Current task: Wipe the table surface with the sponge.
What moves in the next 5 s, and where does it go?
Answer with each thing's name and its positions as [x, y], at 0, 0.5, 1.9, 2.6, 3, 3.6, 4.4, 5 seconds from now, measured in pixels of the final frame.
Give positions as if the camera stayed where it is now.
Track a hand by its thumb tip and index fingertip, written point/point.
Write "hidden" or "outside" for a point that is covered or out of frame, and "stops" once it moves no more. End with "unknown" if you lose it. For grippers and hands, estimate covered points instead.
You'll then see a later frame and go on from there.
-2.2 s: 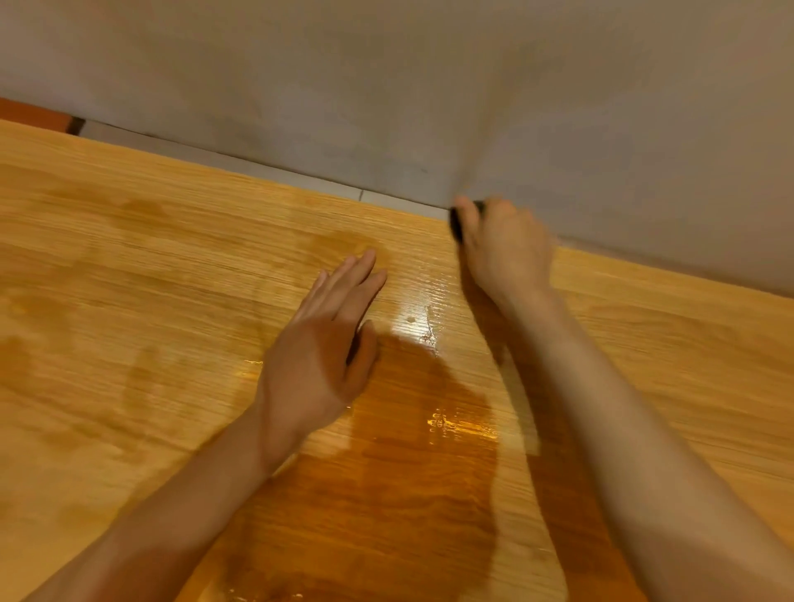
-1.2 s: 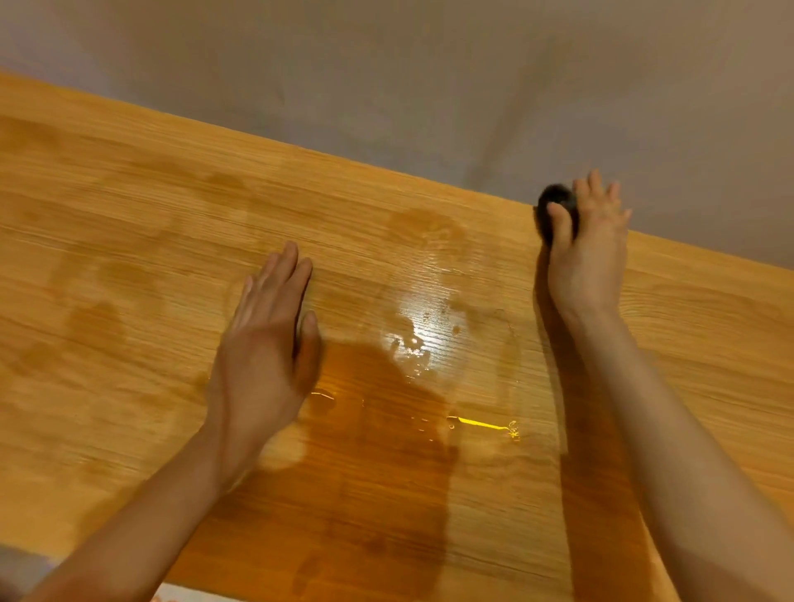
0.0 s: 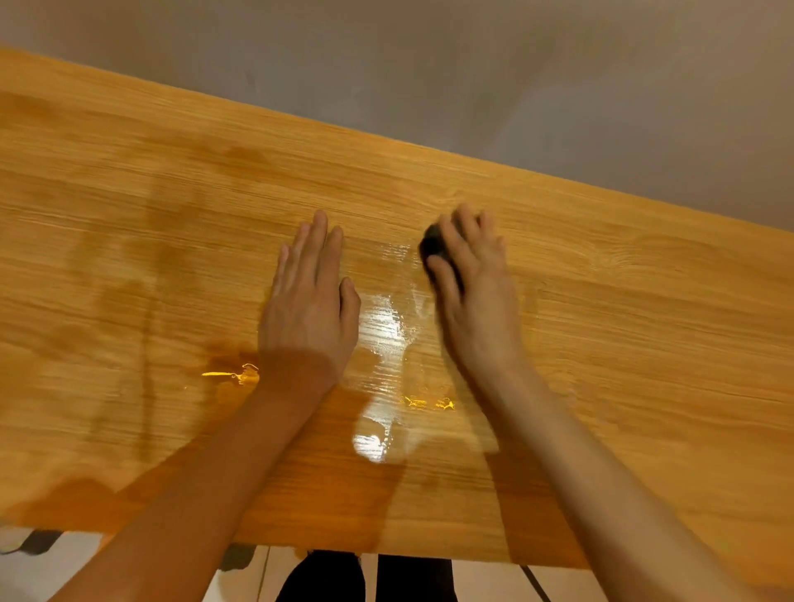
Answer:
dark wadded cloth: [437, 247] [445, 268] [567, 276] [467, 415] [431, 370] [413, 415] [586, 471] [513, 496]
yellow-green sponge: hidden hidden hidden [337, 378] [332, 379] [326, 400] [318, 431] [314, 445]
left hand: [342, 273]/[330, 225] [340, 272]/[328, 223] [341, 273]/[328, 224] [350, 359]/[341, 306] [350, 356]/[341, 304] [351, 353]/[344, 299] [339, 425]/[342, 367] [331, 435]/[335, 379]
right hand: [438, 252]/[445, 213] [448, 281]/[457, 240] [562, 283]/[576, 250] [461, 435]/[455, 388] [422, 392]/[426, 344] [400, 433]/[406, 385] [588, 480]/[604, 438] [514, 508]/[539, 468]

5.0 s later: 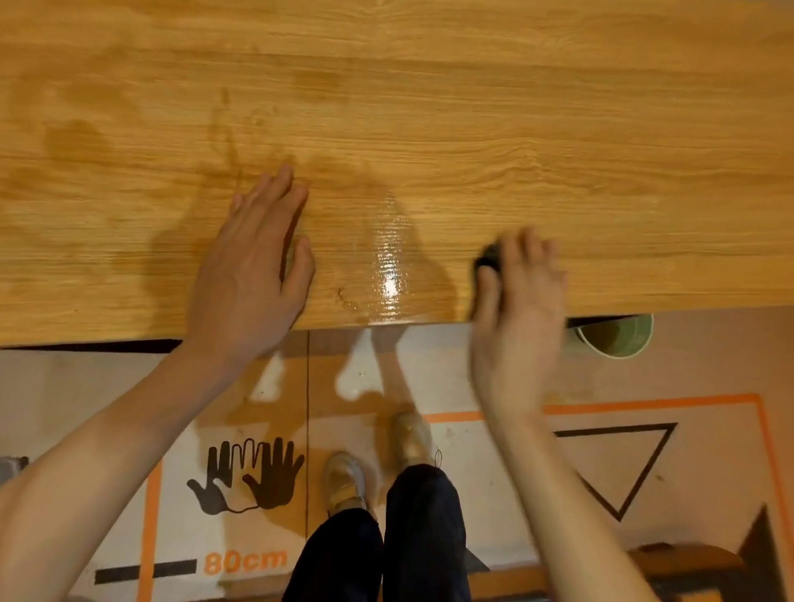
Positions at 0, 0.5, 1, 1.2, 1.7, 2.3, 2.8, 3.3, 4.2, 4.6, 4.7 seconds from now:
dark wadded cloth: [491, 261] [544, 292] [484, 305] [390, 311] [319, 314] [231, 313] [200, 323] [245, 285] [404, 204] [202, 242] [203, 299]
left hand: [301, 231]/[295, 182] [302, 232]/[296, 182] [300, 230]/[294, 177] [302, 232]/[296, 178] [186, 257]/[194, 217] [180, 257]/[191, 216] [145, 249]/[155, 204] [152, 253]/[160, 206] [155, 254]/[160, 202] [157, 260]/[165, 208] [158, 261]/[165, 208]
right hand: [492, 264]/[512, 231] [549, 299]/[566, 264] [478, 307]/[512, 273] [397, 314]/[401, 288] [338, 317]/[310, 284] [245, 319]/[216, 279] [222, 319]/[212, 267] [234, 295]/[252, 247] [398, 198]/[417, 165] [200, 243]/[200, 197] [204, 305]/[194, 253]

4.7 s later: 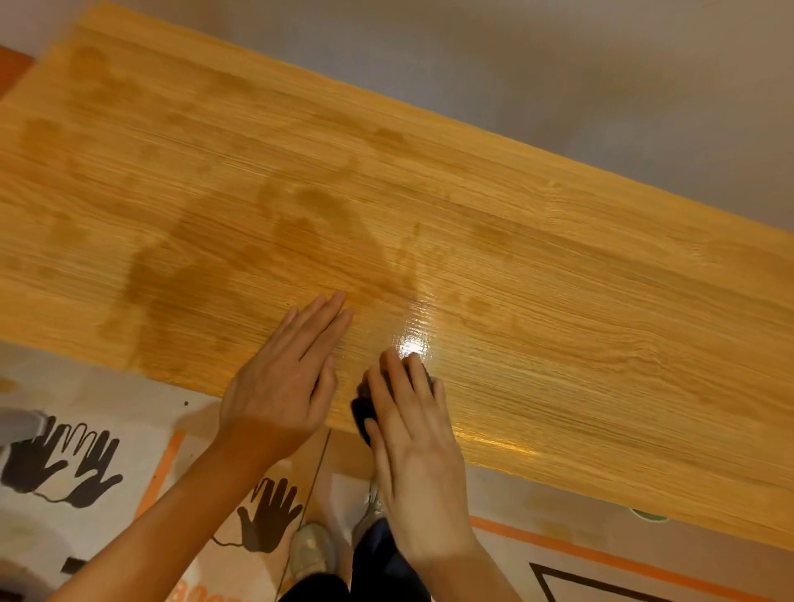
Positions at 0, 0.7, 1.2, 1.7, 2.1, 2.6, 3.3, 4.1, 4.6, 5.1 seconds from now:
dark wadded cloth: [368, 407] [406, 250] [438, 292] [461, 287] [476, 345] [570, 291] [523, 222] [407, 144] [433, 142] [453, 127]
yellow-green sponge: hidden hidden [343, 261] [341, 262] [341, 261] [338, 228] [343, 205] [345, 205] [337, 207] [263, 176]
left hand: [330, 352]/[345, 306] [334, 335]/[341, 297] [357, 243]/[352, 203] [351, 244]/[350, 204] [352, 245]/[350, 206] [351, 215]/[351, 177] [358, 181]/[358, 148] [353, 185]/[359, 150] [356, 186]/[361, 152] [283, 155]/[278, 129]
right hand: [370, 414]/[369, 362] [412, 246]/[411, 216] [443, 291]/[442, 255] [468, 284]/[466, 250] [488, 347]/[482, 311] [573, 295]/[586, 263] [522, 215]/[534, 205] [402, 144]/[407, 126] [437, 144]/[442, 125] [454, 128]/[470, 108]

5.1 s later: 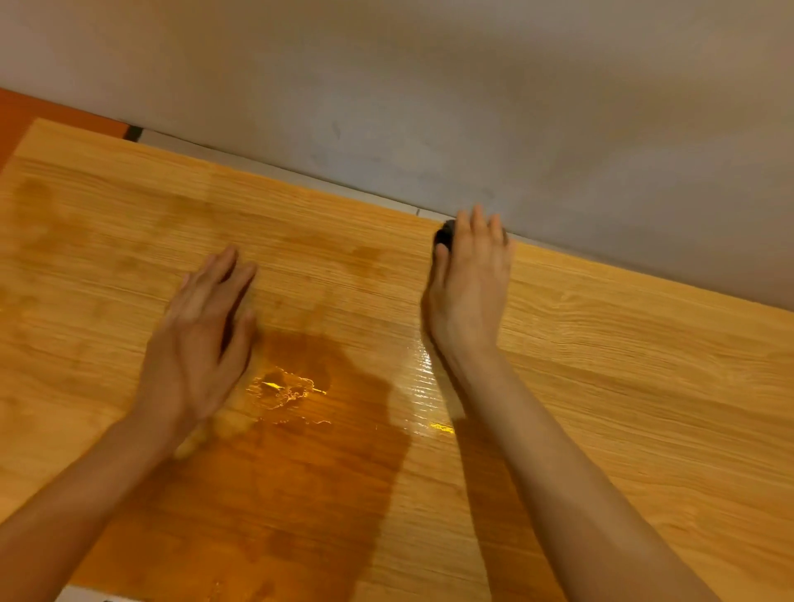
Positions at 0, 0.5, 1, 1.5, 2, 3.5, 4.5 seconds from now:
dark wadded cloth: [448, 237] [446, 223] [459, 222] [389, 211] [280, 177] [370, 219] [376, 317]
yellow-green sponge: [228, 330] [210, 329] [214, 326] [211, 327] [217, 323] hidden [165, 358]
left hand: [248, 306]/[245, 263] [225, 305]/[224, 259] [223, 303]/[222, 261] [224, 308]/[226, 261] [225, 303]/[224, 257] [215, 303]/[225, 254] [171, 339]/[174, 286]
right hand: [449, 242]/[469, 211] [445, 218]/[451, 219] [450, 197]/[469, 220] [388, 179]/[407, 214] [279, 162]/[291, 170] [373, 223]/[391, 188] [376, 325]/[393, 285]

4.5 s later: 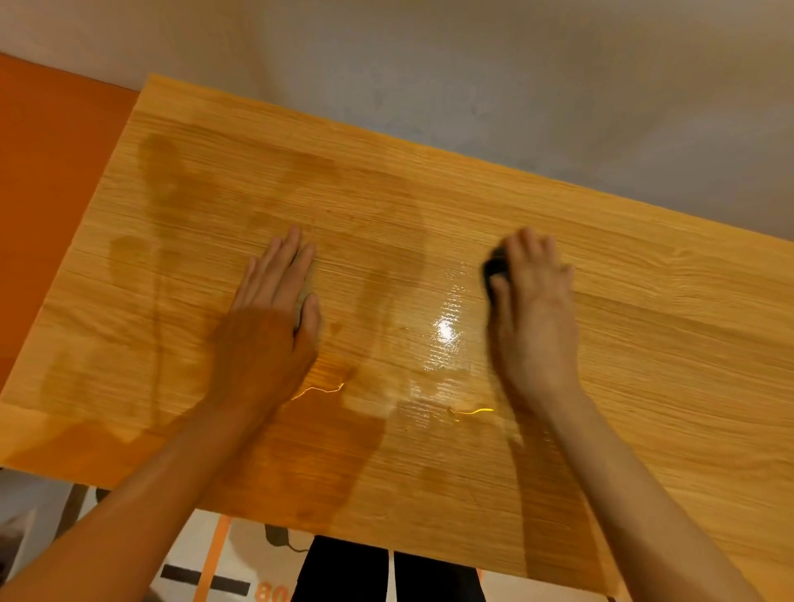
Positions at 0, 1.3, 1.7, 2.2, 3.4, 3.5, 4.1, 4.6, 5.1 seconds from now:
dark wadded cloth: [499, 269] [471, 336] [572, 388] [536, 416] [514, 445] [519, 438] [491, 490] [552, 538] [485, 549]
yellow-green sponge: [300, 310] hidden [304, 311] [297, 312] [231, 407] [230, 406] [228, 404] [232, 393] [147, 455]
left hand: [308, 291]/[304, 241] [306, 292]/[301, 240] [306, 290]/[301, 239] [307, 290]/[303, 240] [253, 391]/[253, 335] [253, 390]/[252, 336] [250, 389]/[254, 335] [250, 386]/[252, 334] [170, 430]/[201, 414]
right hand: [503, 276]/[514, 239] [475, 351]/[508, 313] [577, 401]/[611, 363] [537, 431]/[563, 385] [520, 467]/[536, 406] [518, 461]/[550, 407] [492, 510]/[529, 459] [564, 559]/[576, 513] [485, 555]/[514, 542]

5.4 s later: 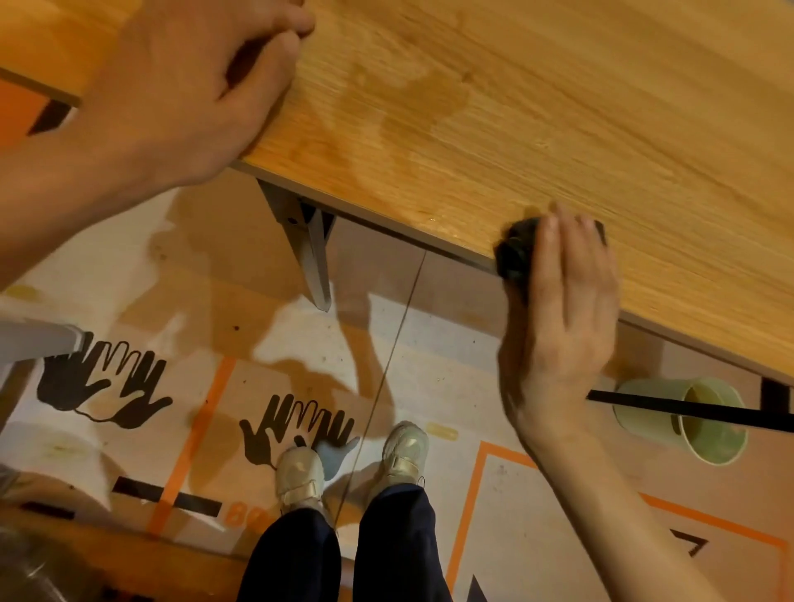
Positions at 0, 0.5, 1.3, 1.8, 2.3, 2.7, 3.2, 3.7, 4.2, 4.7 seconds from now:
dark wadded cloth: [525, 252] [527, 259] [265, 138] [288, 89] [302, 78] [482, 39] outside outside outside outside
yellow-green sponge: [246, 62] [252, 63] [220, 42] [220, 52] [215, 74] [204, 71] [203, 66] outside outside outside
left hand: [295, 41]/[296, 28] [276, 36]/[300, 14] [229, 8]/outside [234, 24]/outside [235, 35]/outside [241, 40]/outside [238, 37]/outside outside outside outside
right hand: [528, 267]/[555, 218] [524, 275]/[556, 222] [270, 156]/[297, 92] [282, 104]/[308, 52] [304, 92]/[333, 39] [480, 45]/outside outside outside outside [498, 1]/outside

